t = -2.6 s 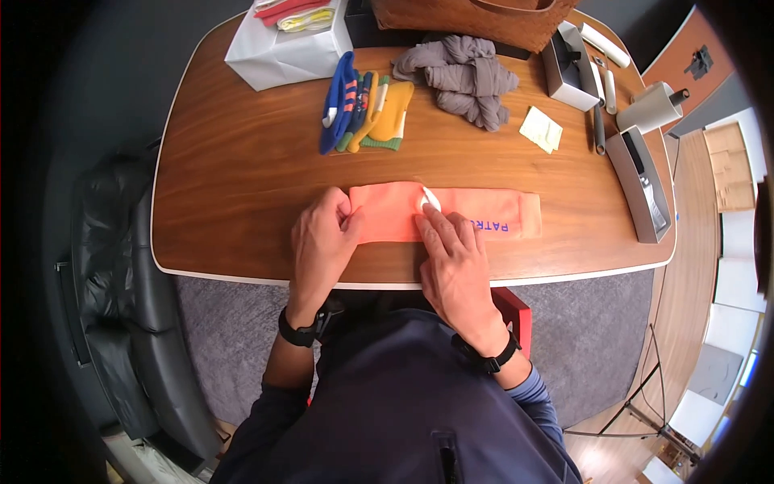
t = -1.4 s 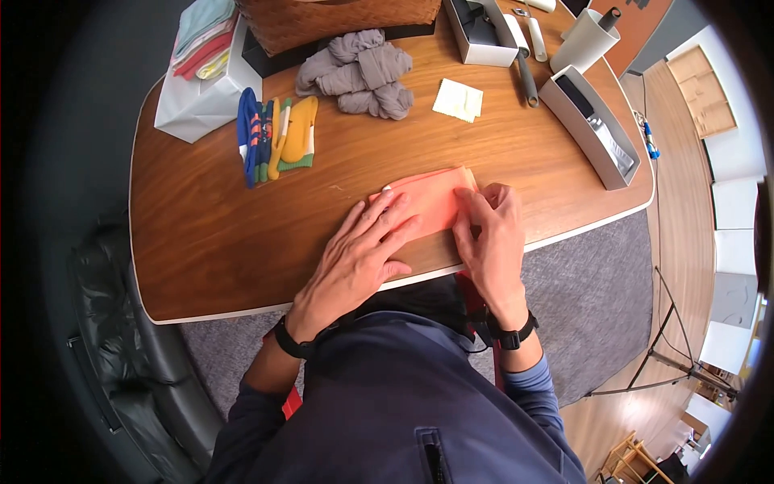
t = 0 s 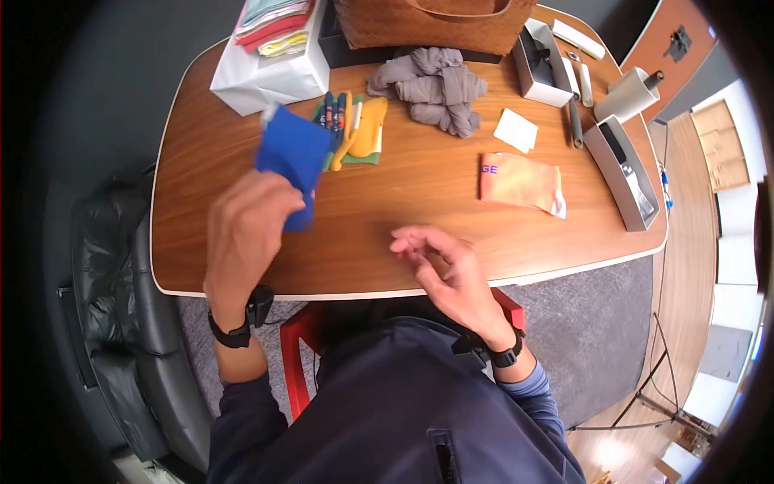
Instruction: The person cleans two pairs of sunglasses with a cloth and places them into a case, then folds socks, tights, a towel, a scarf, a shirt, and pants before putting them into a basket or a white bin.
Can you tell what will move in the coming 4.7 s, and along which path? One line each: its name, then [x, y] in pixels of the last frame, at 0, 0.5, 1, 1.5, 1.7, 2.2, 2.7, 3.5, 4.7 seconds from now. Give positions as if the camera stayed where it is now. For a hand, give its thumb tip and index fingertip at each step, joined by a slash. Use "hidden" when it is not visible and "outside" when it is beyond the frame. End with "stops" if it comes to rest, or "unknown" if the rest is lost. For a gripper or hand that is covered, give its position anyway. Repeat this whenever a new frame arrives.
blue sock with orange stripes: [293, 155] [323, 216] [413, 218] [376, 241] [352, 247] [359, 240] [387, 229] [350, 231] [397, 222]
left hand: [287, 197]/[286, 192] [405, 233]/[428, 218] [397, 242]/[401, 224] [257, 273]/[242, 255] [265, 275]/[248, 259] [337, 264]/[356, 247] [371, 235]/[376, 219] [283, 233]/[269, 211] [362, 229]/[344, 208]
right hand: [417, 260]/[400, 234] [398, 204]/[396, 168] [482, 215]/[478, 216] [500, 210]/[502, 212] [439, 229]/[452, 213] [387, 288]/[367, 252] [413, 281]/[400, 246] [423, 266]/[409, 242] [441, 238]/[465, 192]

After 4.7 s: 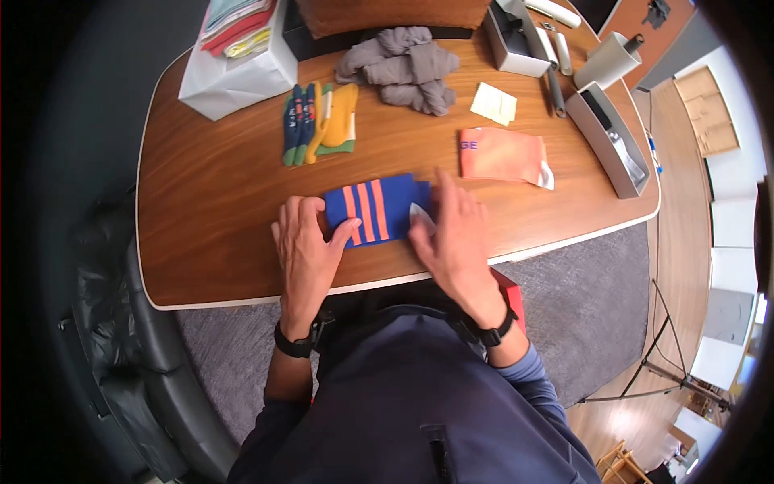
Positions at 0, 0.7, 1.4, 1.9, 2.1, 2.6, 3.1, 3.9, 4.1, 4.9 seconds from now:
blue sock with orange stripes: [377, 209] [507, 152] [514, 135] stops
navy sock with green toe: [291, 125] [291, 125] [291, 125] [261, 152] [341, 192] [280, 184] [396, 202] [359, 208] [348, 205] [382, 194]
navy sock with green toe: [306, 123] [306, 123] [306, 123] [281, 138] [314, 137] [393, 139] [394, 123] stops
left hand: [343, 220]/[321, 201] [471, 140]/[469, 118] [283, 128]/[273, 110] [244, 171]/[249, 153] [301, 206]/[313, 182] [236, 205]/[258, 175] [364, 219]/[350, 196] [302, 212]/[297, 206] [304, 216]/[298, 213] [362, 216]/[353, 199]
right hand: [424, 221]/[444, 171] [547, 168]/[554, 141] [527, 173]/[523, 145] [411, 217]/[402, 181] [376, 218]/[360, 178] [423, 168]/[426, 147] [380, 212]/[388, 187] [425, 209]/[424, 195] [410, 227]/[396, 189] [422, 215]/[410, 189]

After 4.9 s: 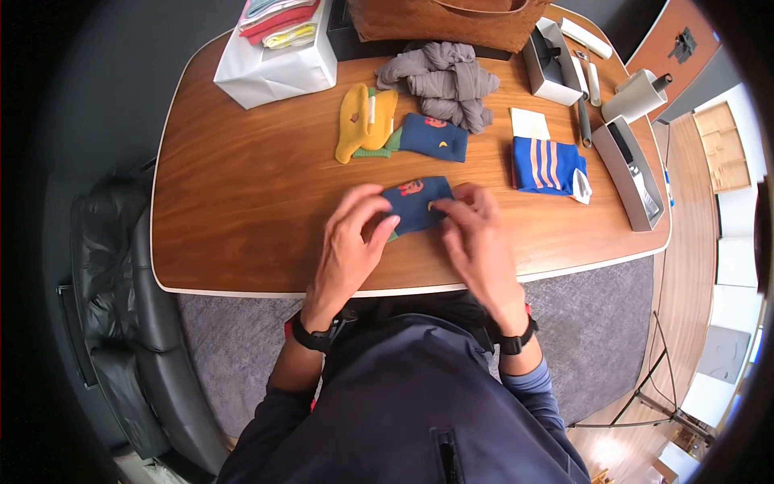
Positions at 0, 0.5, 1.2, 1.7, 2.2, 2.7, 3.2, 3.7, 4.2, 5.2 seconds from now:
navy sock with green toe: [415, 204] [498, 203] [557, 168] [557, 168] [557, 168] hidden hidden hidden hidden hidden
navy sock with green toe: [432, 137] [432, 137] [436, 196] [394, 189] [436, 206] [555, 181] [564, 175] stops
yellow sock with green cuff: [354, 121] [354, 121] [354, 121] [354, 121] [354, 121] [354, 121] [354, 121] [378, 175] [416, 249] [431, 234]
left hand: [395, 224]/[388, 206] [481, 208]/[469, 166] [418, 190]/[418, 179] [349, 161]/[361, 149] [429, 241]/[432, 227] [531, 175]/[524, 163] [497, 129]/[479, 119] [342, 179]/[359, 162] [339, 214]/[348, 216] [387, 256]/[404, 236]
right hand: [453, 230]/[445, 204] [519, 202]/[520, 187] [513, 207]/[511, 176] [428, 241]/[430, 196] [470, 216]/[470, 186] [571, 184]/[576, 164] [597, 175]/[606, 157] [437, 192]/[419, 166] [469, 219]/[465, 193] [500, 203]/[486, 197]

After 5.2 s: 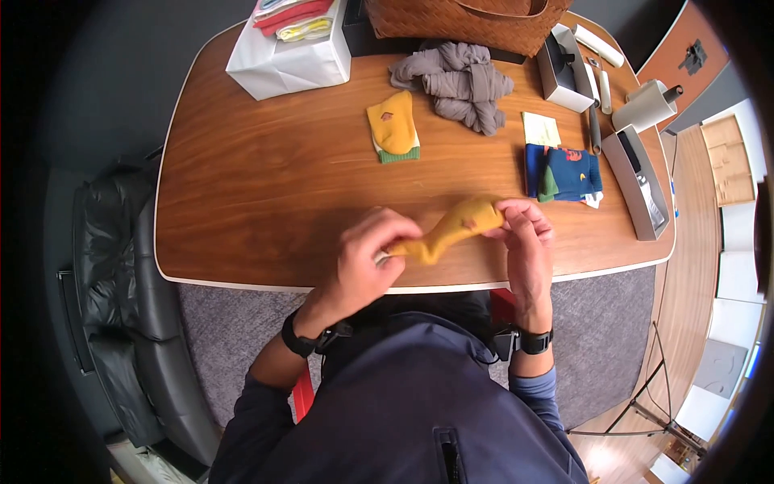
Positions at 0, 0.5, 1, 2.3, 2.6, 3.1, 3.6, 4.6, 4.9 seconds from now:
yellow sock with green cuff: [441, 234] [435, 227] [467, 221] [565, 164] [571, 169] stops
yellow sock with green cuff: [393, 126] [393, 126] [393, 126] [393, 126] [394, 131] [383, 190] [393, 200] [444, 206] [562, 176]
left hand: [396, 253]/[414, 234] [382, 218]/[377, 191] [453, 228]/[449, 213] [546, 154]/[525, 138] [399, 158]/[393, 140] [302, 185]/[298, 168] [362, 202]/[352, 173] [423, 216]/[420, 195] [568, 178]/[559, 157]
right hand: [511, 206]/[497, 199] [477, 256]/[463, 230] [489, 234]/[477, 202] [608, 167]/[613, 150] [542, 213]/[538, 194] [442, 243]/[436, 214] [462, 224]/[462, 185] [471, 224]/[490, 177] [593, 182]/[597, 161]

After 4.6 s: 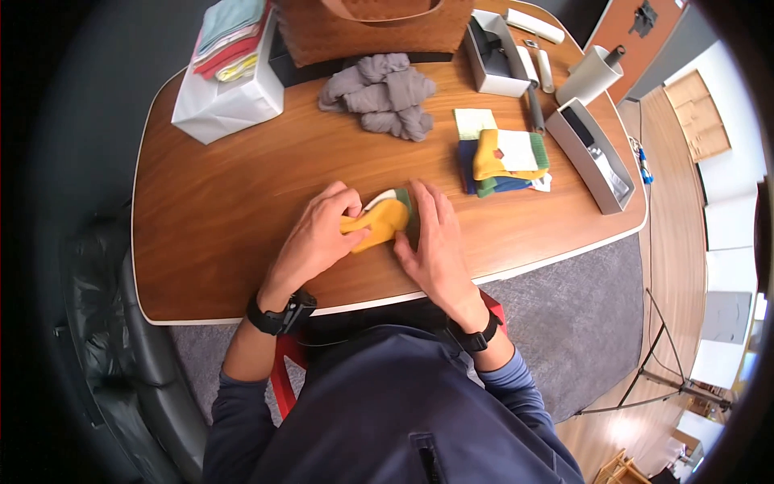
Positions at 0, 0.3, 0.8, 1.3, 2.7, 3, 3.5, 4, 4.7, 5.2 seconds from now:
orange sock with blue lettering: hidden hidden hidden hidden [310, 205] [355, 221] hidden hidden hidden hidden
blue sock with orange stripes: [467, 165] [467, 165] [467, 165] [474, 198] [301, 224] [353, 238] [225, 100] hidden hidden hidden
navy sock with green toe: [502, 185] [502, 185] [502, 185] [501, 201] hidden hidden hidden hidden hidden hidden
yellow sock with green cuff: [380, 219] [492, 168] [508, 148] [510, 164] [376, 270] [347, 268] [227, 66] [240, 79] stops
gray tights: [391, 92] [391, 92] [391, 92] [391, 92] [391, 92] [391, 92] [391, 92] [391, 92] [404, 94] [362, 194]
left hand: [360, 232]/[352, 213] [489, 169]/[479, 150] [487, 133]/[451, 127] [507, 163]/[473, 144] [353, 257]/[355, 208] [334, 247]/[331, 211] [230, 57]/[241, 58] [247, 72]/[252, 83] [400, 109]/[405, 74] [341, 191]/[366, 167]
right hand: [406, 233]/[415, 184] [525, 166]/[528, 144] [545, 144]/[551, 124] [532, 167]/[542, 141] [376, 263]/[372, 221] [366, 266]/[363, 215] [444, 240]/[442, 217] [440, 240]/[434, 223] [441, 243]/[435, 228] [404, 227]/[400, 185]

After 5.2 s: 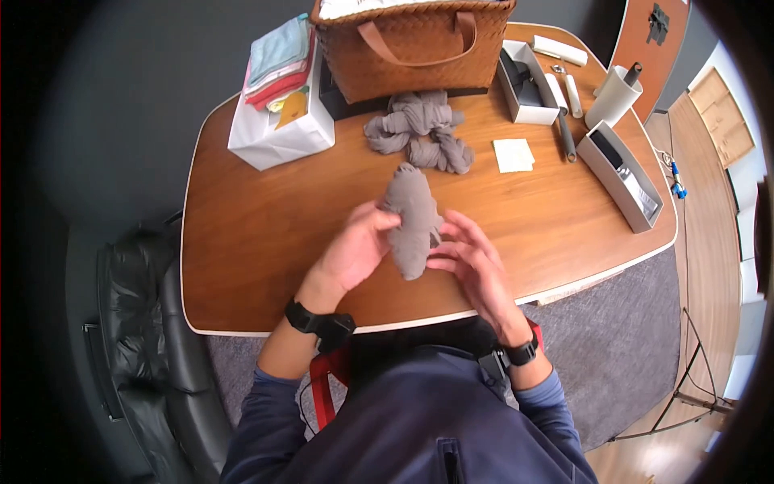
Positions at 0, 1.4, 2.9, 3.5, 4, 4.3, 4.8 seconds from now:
gray tights: [411, 221] [436, 234] [402, 229] [379, 244] [391, 242] [405, 242] [429, 244]
left hand: [395, 218]/[416, 196] [371, 228]/[361, 236] [223, 225]/[219, 227] [200, 232]/[204, 213] [430, 300]/[441, 242] [431, 302]/[443, 243] [395, 306]/[408, 252]
right hand: [451, 251]/[446, 213] [444, 233]/[425, 211] [481, 225]/[469, 203] [479, 261]/[464, 245] [508, 259]/[499, 244] [517, 254]/[512, 236] [592, 231]/[592, 215]

